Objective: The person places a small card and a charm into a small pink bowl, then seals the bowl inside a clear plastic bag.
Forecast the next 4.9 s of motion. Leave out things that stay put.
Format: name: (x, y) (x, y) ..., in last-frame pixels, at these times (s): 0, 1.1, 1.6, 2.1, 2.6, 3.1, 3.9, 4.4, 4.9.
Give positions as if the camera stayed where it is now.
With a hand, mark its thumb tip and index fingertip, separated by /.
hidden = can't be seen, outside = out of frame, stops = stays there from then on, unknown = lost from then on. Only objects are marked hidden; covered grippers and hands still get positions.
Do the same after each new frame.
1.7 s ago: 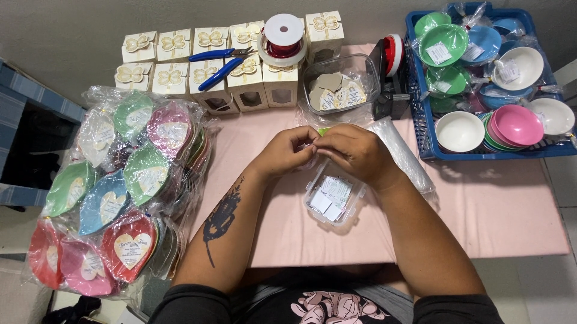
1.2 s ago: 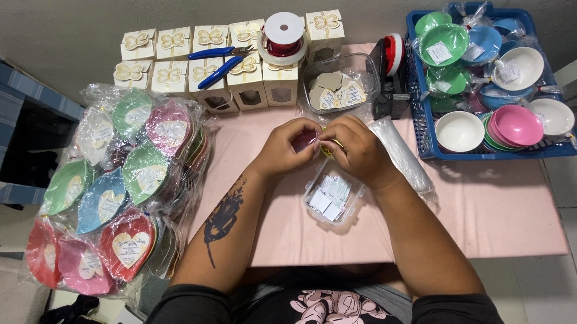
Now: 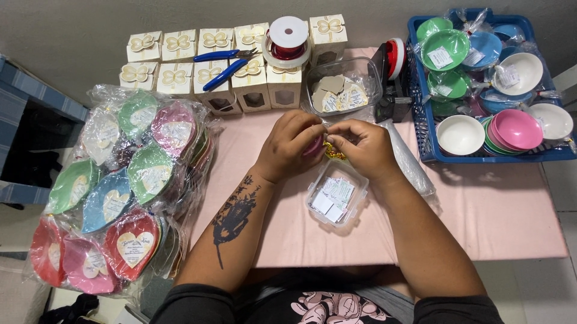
small pink bowl with card in clear plastic bag: (313, 146) (313, 125) (319, 121) (317, 122) (308, 123) (310, 127) (320, 121) (306, 144) (307, 154)
left hand: (327, 142)/(328, 129) (305, 123)/(302, 104) (289, 117)/(296, 100) (279, 109)/(305, 108) (278, 108)/(307, 111) (301, 124)/(303, 105) (317, 136)/(317, 126) (322, 153)/(325, 119) (319, 149)/(321, 142)
right hand: (329, 136)/(329, 128) (335, 130)/(333, 127) (343, 122)/(342, 117) (341, 129)/(340, 126) (337, 132)/(331, 135) (334, 130)/(331, 133) (343, 121)/(342, 117) (327, 140)/(321, 139) (323, 138)/(317, 137)

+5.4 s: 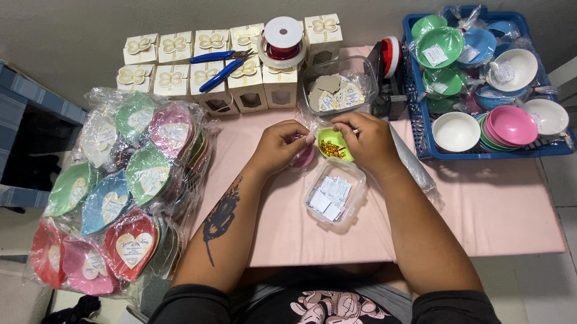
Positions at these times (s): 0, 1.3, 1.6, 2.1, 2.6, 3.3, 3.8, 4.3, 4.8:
gold twist tie: hidden hidden (331, 130) (318, 133) (318, 130) (320, 136) (320, 137) (318, 128) (319, 132)
left hand: (311, 140)/(312, 139) (314, 142)/(314, 141) (313, 138)/(314, 137) (318, 135)/(322, 136) (314, 131)/(320, 135) (319, 141)/(323, 140) (320, 143)/(323, 141) (314, 132)/(317, 132) (316, 133)/(319, 134)
right hand: (338, 124)/(332, 121) (335, 139)/(335, 136) (335, 131)/(333, 129) (326, 130)/(327, 132) (333, 126)/(330, 126) (330, 127)/(331, 132) (330, 128)/(328, 132) (325, 131)/(322, 126) (326, 129)/(321, 124)

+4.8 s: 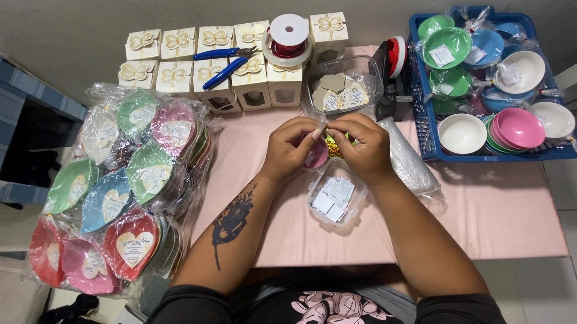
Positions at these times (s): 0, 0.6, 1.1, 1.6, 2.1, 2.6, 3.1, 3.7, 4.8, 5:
small pink bowl with card in clear plastic bag: (315, 154) (314, 156) (317, 158) (311, 154) (311, 156) (316, 161) (317, 163) (311, 166) stops
gold twist tie: (324, 131) (323, 134) (328, 133) (324, 129) (322, 133) (325, 139) (326, 144) stops
left hand: (320, 132)/(324, 133) (320, 135)/(323, 137) (323, 136)/(328, 138) (316, 131)/(320, 132) (316, 131)/(321, 134) (321, 137)/(325, 141) (325, 144)/(329, 144) (324, 144)/(325, 151) (324, 146)/(322, 141) (320, 145)/(321, 144)
right hand: (331, 128)/(325, 122) (329, 130)/(326, 126) (334, 129)/(332, 125) (331, 135)/(329, 128) (326, 136)/(325, 133) (325, 146)/(324, 148) (327, 147)/(326, 150) (325, 149)/(321, 126) (327, 143)/(328, 136) (327, 144)/(328, 135)

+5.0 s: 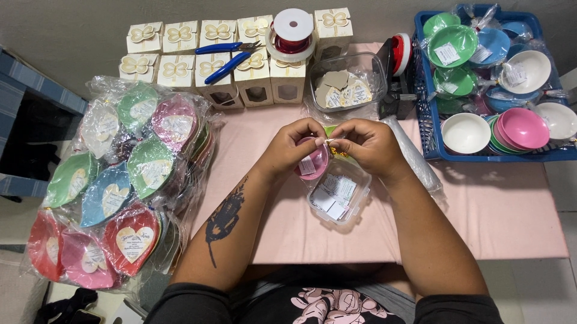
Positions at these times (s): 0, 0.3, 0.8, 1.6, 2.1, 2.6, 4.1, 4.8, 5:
gold twist tie: (325, 141) (327, 141) (331, 149) (327, 134) (324, 131) stops
left hand: (323, 143)/(324, 142) (326, 145)/(327, 140) (329, 158)/(329, 152) (326, 140)/(322, 139) (324, 134)/(322, 135) (327, 133)/(325, 137) (327, 134)/(325, 132) (322, 130)/(322, 132) (323, 130)/(322, 128)
right hand: (331, 141)/(331, 133) (331, 140)/(331, 131) (331, 151)/(331, 141) (328, 136)/(331, 126) (327, 130)/(330, 125) (324, 135)/(327, 132) (332, 135)/(330, 128) (327, 134)/(331, 134) (329, 131)/(331, 135)

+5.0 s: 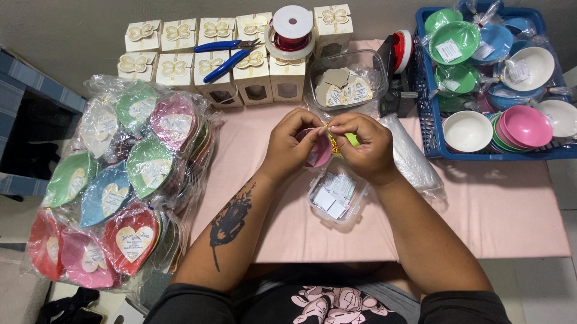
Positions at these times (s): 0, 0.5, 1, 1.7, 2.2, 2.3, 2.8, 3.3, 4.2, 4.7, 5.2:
small pink bowl with card in clear plastic bag: (316, 148) (316, 148) (315, 151) (317, 152) (320, 154) (321, 154) (322, 154) (324, 157) (317, 154) (309, 154) (307, 151)
gold twist tie: (325, 127) (327, 127) (326, 127) (328, 129) (331, 129) (331, 130) (334, 134) (338, 139) (331, 135) (324, 136) (328, 140)
left hand: (324, 128)/(322, 126) (326, 127)/(327, 122) (326, 128)/(326, 125) (326, 130)/(327, 127) (328, 134)/(330, 127) (329, 134)/(330, 128) (328, 137)/(333, 132) (328, 143)/(335, 140) (327, 142)/(324, 132) (320, 131)/(320, 127) (306, 123)/(320, 124)
right hand: (330, 129)/(332, 133) (334, 128)/(337, 125) (332, 132)/(331, 122) (331, 133)/(330, 131) (333, 132)/(329, 132) (334, 131)/(331, 131) (337, 136)/(337, 139) (342, 135)/(345, 139) (337, 133)/(334, 128) (328, 138)/(326, 132) (330, 137)/(330, 141)

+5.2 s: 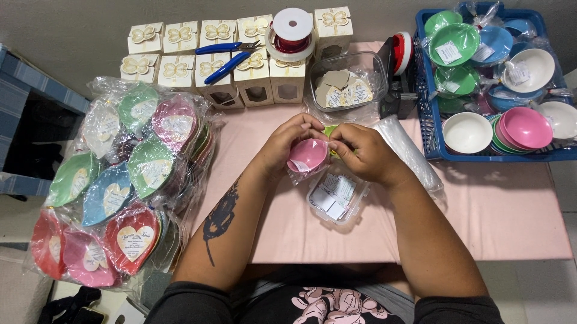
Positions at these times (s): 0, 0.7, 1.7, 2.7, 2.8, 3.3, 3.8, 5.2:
small pink bowl with card in clear plastic bag: (307, 154) (303, 133) (330, 108) (521, 73) (553, 77) outside (573, 138) (547, 127)
left hand: (306, 126)/(321, 126) (294, 119)/(305, 114) (289, 109)/(309, 111) (298, 115)/(312, 122) (299, 116)/(313, 122) (297, 113)/(310, 120) (297, 115)/(309, 121) (301, 117)/(313, 123)
right hand: (330, 140)/(330, 143) (324, 139)/(324, 135) (355, 114)/(354, 112) (569, 59)/(573, 72) outside outside outside (572, 119)/outside

